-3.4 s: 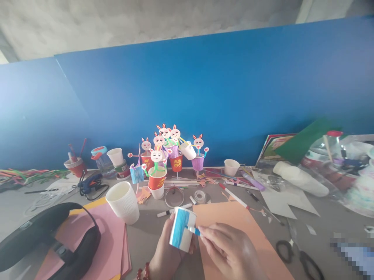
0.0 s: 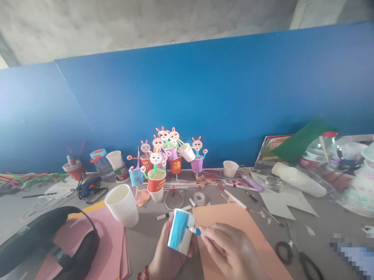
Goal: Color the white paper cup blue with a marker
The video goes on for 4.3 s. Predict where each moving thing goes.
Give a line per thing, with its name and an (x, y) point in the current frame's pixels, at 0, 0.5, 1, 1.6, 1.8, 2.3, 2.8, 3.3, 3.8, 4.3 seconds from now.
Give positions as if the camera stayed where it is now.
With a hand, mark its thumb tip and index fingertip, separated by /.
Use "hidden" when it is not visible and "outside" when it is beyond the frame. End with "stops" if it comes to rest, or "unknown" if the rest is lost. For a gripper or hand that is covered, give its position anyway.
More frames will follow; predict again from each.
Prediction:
blue marker: (199, 232) (203, 223) (198, 231) (201, 225) (202, 223) (199, 229) (195, 241) (192, 248) (195, 241) (192, 250)
left hand: (176, 212)/(190, 231) (178, 213)/(193, 233) (177, 212)/(190, 227) (178, 213)/(192, 230) (177, 213)/(193, 232) (176, 213)/(193, 229) (177, 213)/(191, 221) (175, 212)/(187, 224) (175, 212)/(183, 225) (174, 213)/(182, 225)
right hand: (209, 235)/(199, 234) (213, 227)/(206, 228) (209, 234)/(199, 235) (211, 229)/(203, 231) (212, 227)/(203, 228) (209, 233)/(199, 232) (204, 243)/(195, 244) (204, 248)/(196, 252) (206, 244)/(197, 247) (204, 249)/(197, 256)

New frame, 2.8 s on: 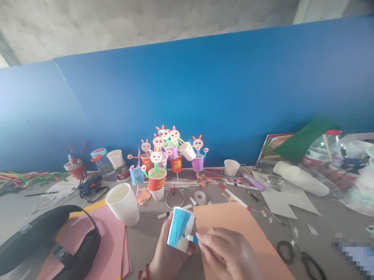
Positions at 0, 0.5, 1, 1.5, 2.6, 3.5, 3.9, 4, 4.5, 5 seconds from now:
blue marker: (196, 240) (193, 247) (196, 240) (193, 249) (194, 247) (192, 248) (196, 240) (193, 243) (200, 229) (193, 245)
left hand: (177, 212)/(191, 220) (176, 211)/(187, 223) (176, 211)/(184, 223) (174, 211)/(182, 224) (175, 211)/(183, 222) (177, 211)/(189, 218) (177, 212)/(187, 219) (176, 211)/(187, 218) (177, 211)/(190, 226) (177, 212)/(187, 218)
right hand: (205, 242)/(196, 243) (205, 247)/(197, 251) (207, 243)/(198, 246) (205, 248)/(198, 255) (204, 245)/(197, 250) (202, 249)/(192, 250) (207, 242)/(196, 240) (205, 245)/(195, 245) (212, 232)/(201, 231) (203, 246)/(193, 245)

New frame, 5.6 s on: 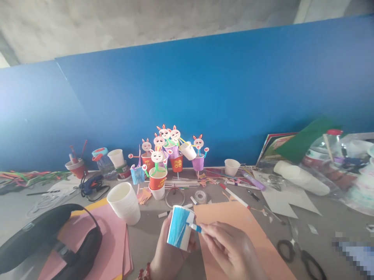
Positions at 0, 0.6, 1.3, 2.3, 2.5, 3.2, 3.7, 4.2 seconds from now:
blue marker: (199, 229) (198, 237) (196, 241) (199, 232) (199, 229) (202, 223) (194, 241) (202, 222)
left hand: (179, 211)/(190, 224) (178, 211)/(185, 218) (180, 211)/(187, 219) (183, 215)/(192, 220) (181, 214)/(192, 223) (180, 212)/(194, 226) (182, 217)/(190, 216) (183, 215)/(194, 227)
right hand: (210, 233)/(200, 231) (208, 239)/(198, 237) (207, 242)/(198, 242) (210, 235)/(199, 233) (210, 233)/(200, 232) (212, 228)/(204, 229) (203, 244)/(194, 242) (211, 228)/(204, 229)

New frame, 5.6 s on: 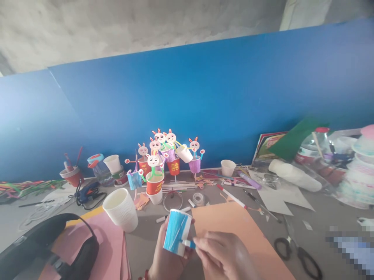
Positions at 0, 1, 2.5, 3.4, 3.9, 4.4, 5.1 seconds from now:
white paper cup partly colored blue: (177, 233) (177, 233) (198, 250) (204, 246) (195, 235) (193, 234) (196, 245)
blue marker: (193, 245) (194, 244) (207, 217) (212, 215) (209, 215) (207, 224) (207, 225)
left hand: (179, 219)/(190, 220) (178, 218)/(186, 218) (184, 226)/(205, 227) (200, 261)/(203, 223) (196, 260)/(190, 214) (197, 257)/(187, 213) (199, 272)/(191, 222)
right hand: (202, 246)/(194, 248) (203, 245)/(196, 248) (210, 217)/(205, 222) (212, 211)/(209, 218) (214, 220)/(207, 216) (218, 228)/(206, 223) (221, 227)/(208, 225)

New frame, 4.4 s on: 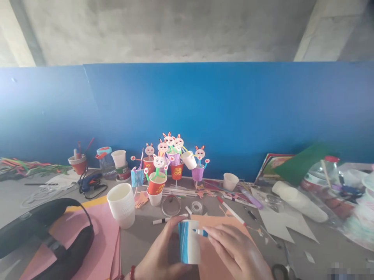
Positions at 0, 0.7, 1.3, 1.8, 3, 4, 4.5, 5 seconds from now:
white paper cup partly colored blue: (189, 242) (192, 253) (188, 253) (187, 253) (184, 247) (183, 250) (185, 252) (186, 255)
blue marker: (205, 233) (205, 234) (204, 234) (203, 239) (198, 264) (200, 253) (200, 258) (203, 249)
left hand: (191, 266)/(186, 219) outside/(189, 229) outside/(189, 230) outside/(187, 229) (184, 272)/(184, 224) (183, 276)/(185, 227) (184, 279)/(184, 229) outside/(185, 231)
right hand: (216, 240)/(204, 232) (219, 240)/(206, 235) (217, 239)/(206, 235) (218, 239)/(205, 240) (210, 257)/(202, 271) (210, 251)/(201, 258) (210, 252)/(203, 261) (212, 247)/(205, 253)

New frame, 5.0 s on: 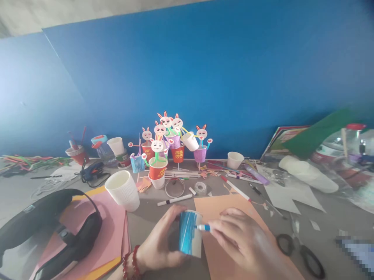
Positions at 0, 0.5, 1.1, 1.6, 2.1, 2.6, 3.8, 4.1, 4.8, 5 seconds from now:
blue marker: (207, 228) (208, 222) (208, 229) (207, 232) (210, 217) (208, 227) (210, 219) (208, 223) (205, 241) (205, 238)
left hand: (187, 258)/(189, 213) (187, 257)/(189, 213) (185, 258)/(187, 212) (186, 259)/(183, 209) (184, 257)/(181, 207) (186, 261)/(182, 209) (186, 260)/(189, 214) (186, 259)/(189, 213) (188, 252)/(184, 207) (188, 253)/(184, 208)
right hand: (217, 226)/(210, 231) (218, 224)/(211, 228) (217, 227)/(210, 233) (216, 229)/(212, 236) (218, 220)/(214, 225) (216, 225)/(213, 232) (218, 221)/(212, 226) (218, 224)/(212, 229) (216, 237)/(210, 250) (215, 234)/(208, 244)

